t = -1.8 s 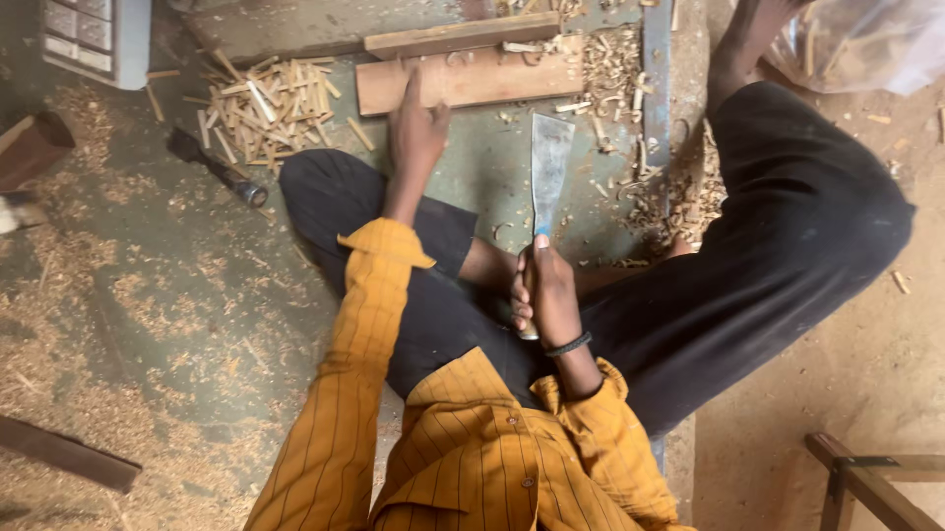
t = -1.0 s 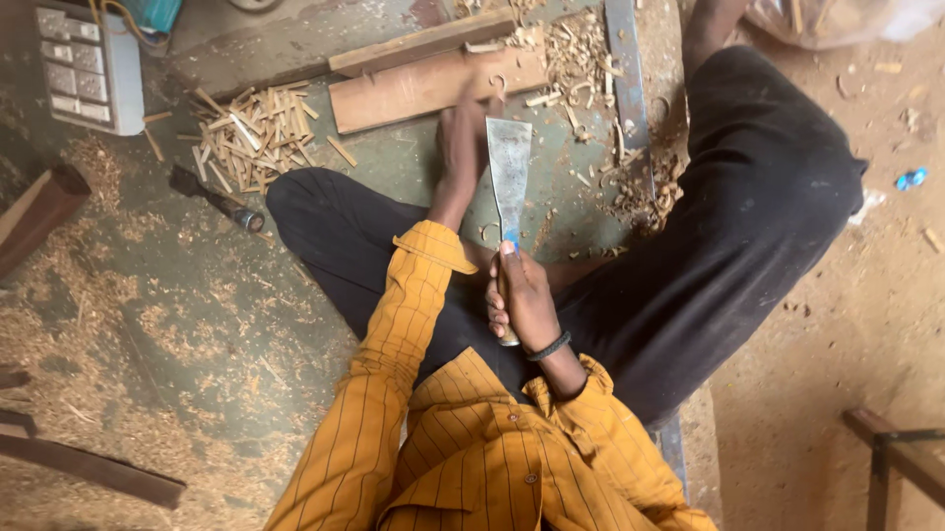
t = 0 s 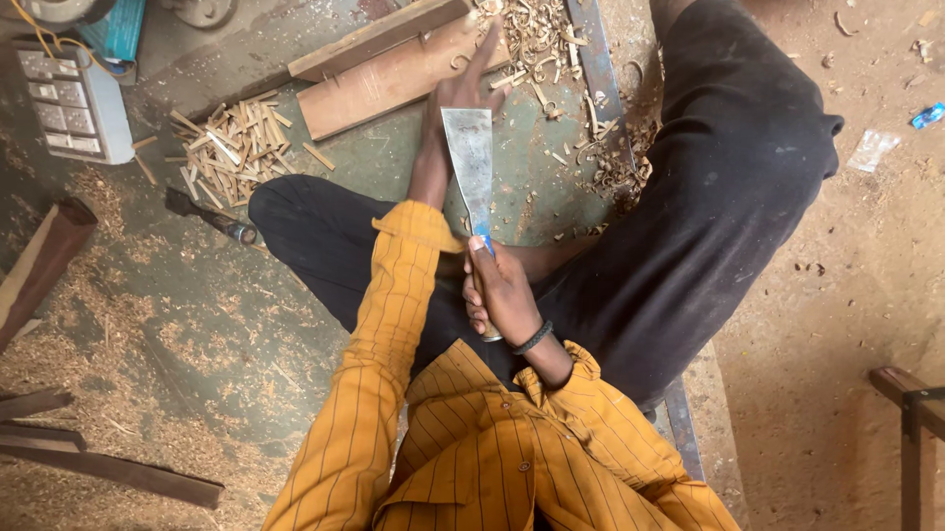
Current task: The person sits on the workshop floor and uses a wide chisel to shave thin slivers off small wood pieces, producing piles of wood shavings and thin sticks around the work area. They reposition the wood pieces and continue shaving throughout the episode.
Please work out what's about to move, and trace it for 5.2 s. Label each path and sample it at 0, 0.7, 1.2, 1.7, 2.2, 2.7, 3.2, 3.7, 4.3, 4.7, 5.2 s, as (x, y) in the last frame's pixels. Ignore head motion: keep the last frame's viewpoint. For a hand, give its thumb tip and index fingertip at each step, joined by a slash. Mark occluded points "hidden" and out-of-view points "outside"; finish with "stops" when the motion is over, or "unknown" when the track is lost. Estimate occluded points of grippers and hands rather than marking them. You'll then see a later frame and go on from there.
wide chisel with blue collar and wooden handle: (480, 223) (482, 220) (508, 218) (490, 222) (485, 222) (503, 201) (453, 168) (449, 133) (452, 167) (443, 142) (450, 168)
left hand: (490, 85)/(460, 71) (490, 80)/(472, 86) unknown
right hand: (478, 241)/(471, 269) (475, 240)/(471, 266) (504, 236)/(485, 260) (486, 241)/(472, 267) (475, 249)/(476, 248) (500, 222)/(494, 222) (457, 182)/(461, 202) (455, 145)/(456, 171) (457, 179)/(470, 197) (450, 162)/(455, 186) (456, 181)/(464, 204)

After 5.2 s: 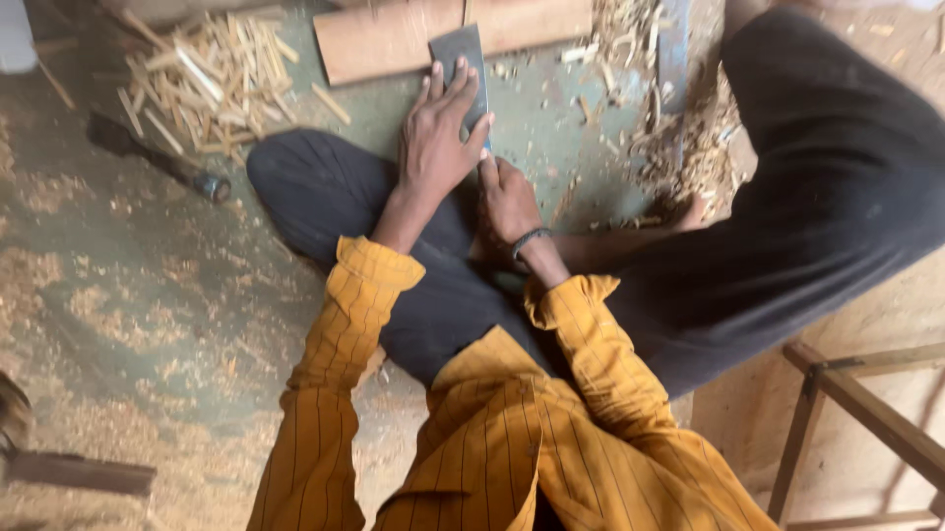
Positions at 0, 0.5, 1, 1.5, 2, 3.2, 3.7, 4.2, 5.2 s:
wide chisel with blue collar and wooden handle: (481, 136) (490, 116) (534, 152) (490, 135) (481, 85) (578, 197) (540, 174) (547, 184) (538, 176)
small thin wooden stick: (465, 12) (462, 2) outside (462, 2) hidden hidden hidden hidden hidden
small thin wooden stick: hidden hidden hidden hidden hidden hidden outside (466, 9) outside
left hand: (486, 116)/(470, 72) (472, 74)/(471, 40) outside (479, 94)/(465, 65) (493, 62)/(484, 26) outside outside (466, 30)/(457, 32) outside
right hand: (488, 151)/(486, 176) (494, 130)/(487, 167) (536, 168)/(521, 200) (500, 151)/(491, 179) (499, 108)/(494, 150) (585, 223)/(551, 243) (545, 193)/(515, 213) (529, 209)/(532, 226) (518, 209)/(524, 200)

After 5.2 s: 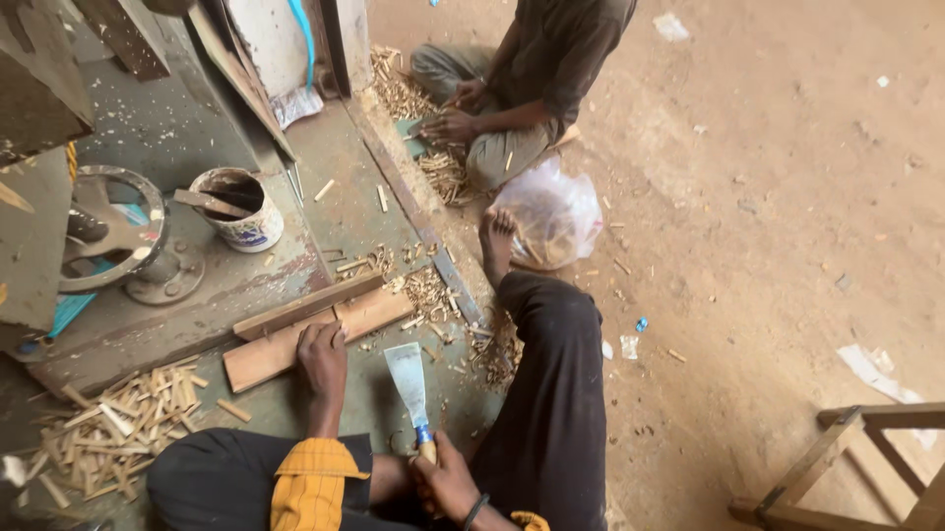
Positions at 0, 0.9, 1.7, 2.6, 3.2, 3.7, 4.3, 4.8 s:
wide chisel with blue collar and wooden handle: (419, 422) (407, 391) (378, 404) (372, 398) (423, 395) (409, 399) (372, 404) (363, 368)
left hand: (340, 324)/(337, 319) (336, 388)/(336, 374) (381, 397)/(366, 371) (367, 386)/(365, 369) (348, 319)/(331, 315) (339, 318)/(335, 318) (371, 388)/(359, 368) (366, 354)/(355, 336)
right hand: (413, 456)/(416, 447) (409, 414)/(406, 414) (386, 422)/(381, 421) (384, 411)/(380, 438) (434, 404)/(416, 429) (415, 415)/(403, 429) (382, 418)/(374, 419) (379, 377)/(380, 404)

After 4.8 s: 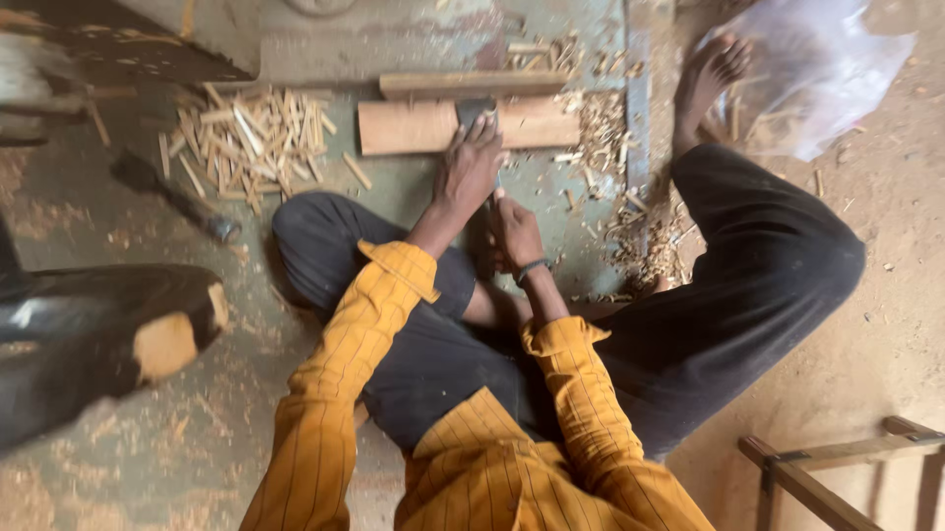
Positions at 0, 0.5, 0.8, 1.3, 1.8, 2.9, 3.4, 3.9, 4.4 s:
wide chisel with blue collar and wooden handle: (490, 174) (528, 240) (527, 227) (493, 215) (490, 178) (572, 245) (704, 223) (647, 252) (753, 222)
small thin wooden stick: (488, 117) (488, 117) (485, 105) (487, 112) hidden hidden (655, 150) hidden hidden
left hand: (499, 160)/(494, 134) (497, 125)/(488, 111) (482, 111)/(481, 112) (489, 175)/(486, 156) (497, 154)/(495, 131) (558, 123)/(568, 97) (621, 184)/(631, 156) (620, 201)/(631, 170) (313, 125)/(307, 114)
right hand: (504, 192)/(494, 219) (532, 253)/(503, 265) (530, 245)/(507, 255) (499, 231)/(486, 233) (499, 196)/(486, 207) (573, 269)/(540, 279) (682, 259)/(642, 265) (650, 282)/(608, 286) (734, 261)/(689, 255)

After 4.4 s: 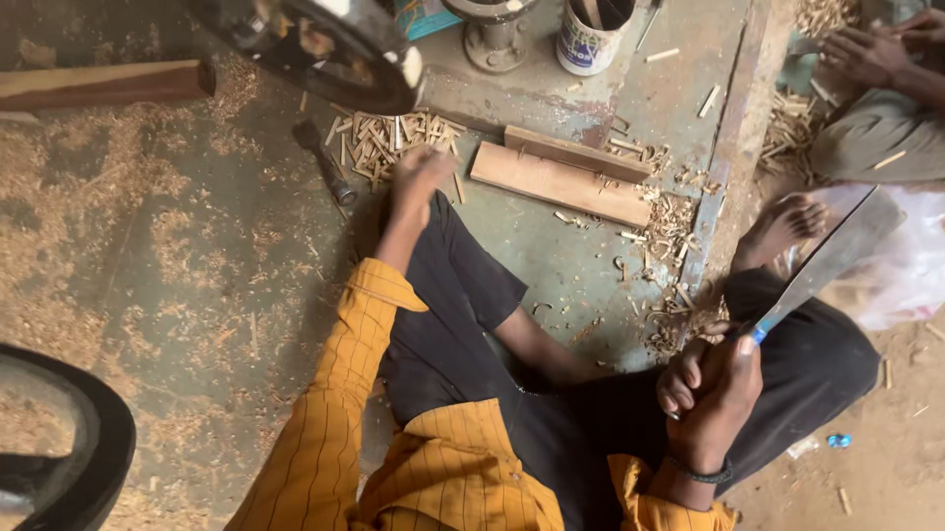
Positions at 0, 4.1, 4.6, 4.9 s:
wide chisel with blue collar and wooden handle: (777, 313) (687, 302) (690, 307) (677, 326)
right hand: (751, 341)/(713, 331) (677, 316)/(651, 313) (671, 332)/(653, 327) (658, 339)/(642, 328)

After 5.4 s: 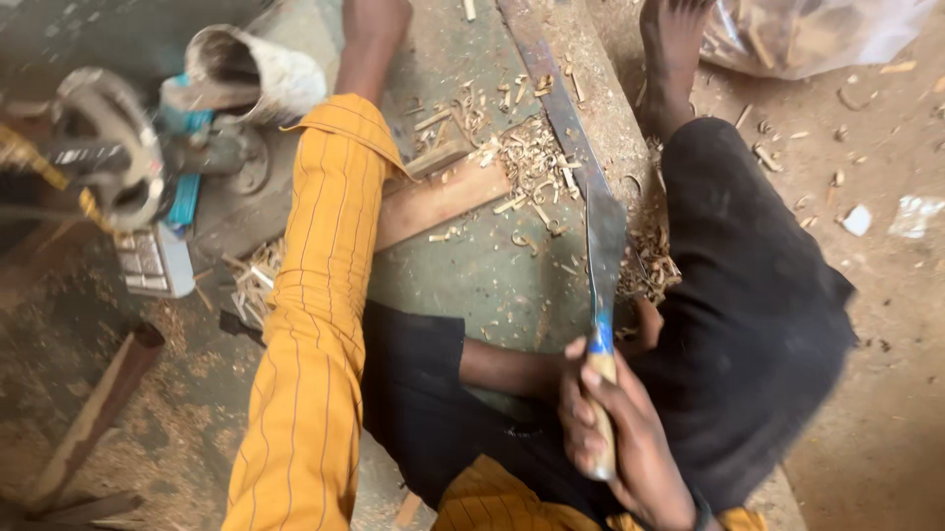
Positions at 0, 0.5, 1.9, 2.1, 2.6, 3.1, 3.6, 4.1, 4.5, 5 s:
wide chisel with blue collar and wooden handle: (602, 327) (575, 334) (519, 291) (481, 295) (481, 286) (461, 248) (565, 224) (520, 264) (487, 273) (486, 278)
small thin wooden stick: (396, 50) (420, 60) (415, 200) (415, 200) (415, 200) (424, 186) (432, 175) stops
right hand: (590, 372)/(571, 354) (564, 388)/(551, 365) (515, 335)/(523, 299) (494, 318)/(502, 290) (485, 311)/(496, 289) (472, 269)/(466, 264) (527, 314)/(538, 300) (501, 319)/(499, 299) (475, 329)/(475, 312) (473, 333)/(477, 312)

